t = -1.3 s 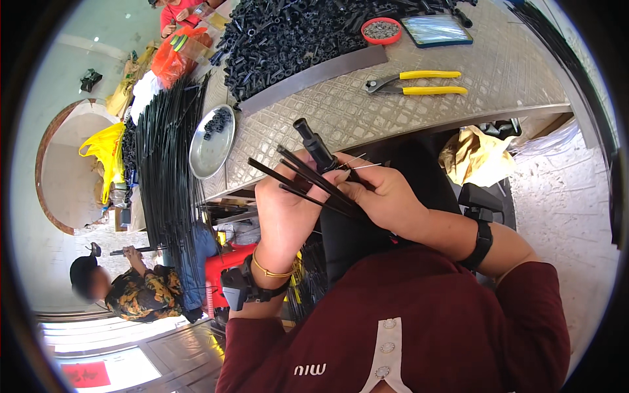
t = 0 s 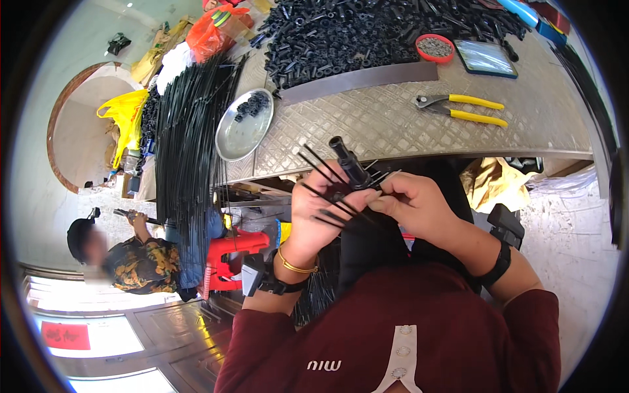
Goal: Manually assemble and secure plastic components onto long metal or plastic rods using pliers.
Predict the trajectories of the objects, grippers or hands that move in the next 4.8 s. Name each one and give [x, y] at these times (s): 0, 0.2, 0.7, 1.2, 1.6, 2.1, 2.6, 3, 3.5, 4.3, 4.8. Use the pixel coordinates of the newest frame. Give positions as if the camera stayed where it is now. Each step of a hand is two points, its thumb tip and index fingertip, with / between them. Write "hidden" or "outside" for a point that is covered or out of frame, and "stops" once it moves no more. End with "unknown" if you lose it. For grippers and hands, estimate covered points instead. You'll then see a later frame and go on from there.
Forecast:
black rod bundle with plastic hub: [356, 177] [353, 176] [350, 164] [331, 174] [334, 178] [342, 174] [351, 167] [349, 168] [359, 173] [363, 182] [363, 187]
yellow-handled pliers: [449, 106] [449, 106] [449, 106] [449, 106] [449, 106] [449, 106] [449, 106] [453, 104] [428, 139] [431, 157] [440, 170]
left hand: [370, 194]/[355, 179] [367, 197]/[359, 173] [322, 174]/[353, 150] [357, 183]/[349, 171] [360, 186]/[351, 176] [368, 183]/[361, 172] [375, 173]/[375, 169] [374, 178]/[365, 172] [380, 185]/[385, 180] [390, 192]/[392, 182] [390, 207]/[386, 196]
right hand: [373, 203]/[381, 196] [369, 203]/[377, 202] [360, 190]/[374, 181] [357, 199]/[366, 195] [360, 195]/[361, 188] [376, 182]/[379, 172] [381, 183]/[382, 173] [458, 118]/[463, 104] [451, 140]/[436, 126] [457, 155]/[446, 143] [460, 184]/[452, 170]

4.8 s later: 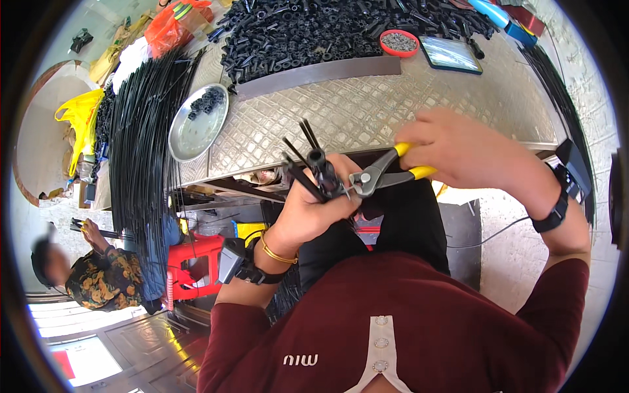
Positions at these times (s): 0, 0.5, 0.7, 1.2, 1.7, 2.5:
black rod bundle with plastic hub: [325, 183] [342, 178] [341, 179] [338, 172] [326, 190] [338, 177]
yellow-handled pliers: [405, 162] [415, 177] [413, 173] [411, 172] [407, 210] [406, 209]
left hand: [354, 202]/[351, 191] [360, 187]/[352, 182] [362, 196]/[353, 183] [358, 178]/[352, 169] [363, 221]/[352, 188] [369, 221]/[364, 176]
right hand: [425, 176]/[417, 162] [429, 205]/[411, 187] [429, 194]/[409, 180] [422, 204]/[423, 184] [422, 230]/[395, 240] [431, 224]/[406, 217]

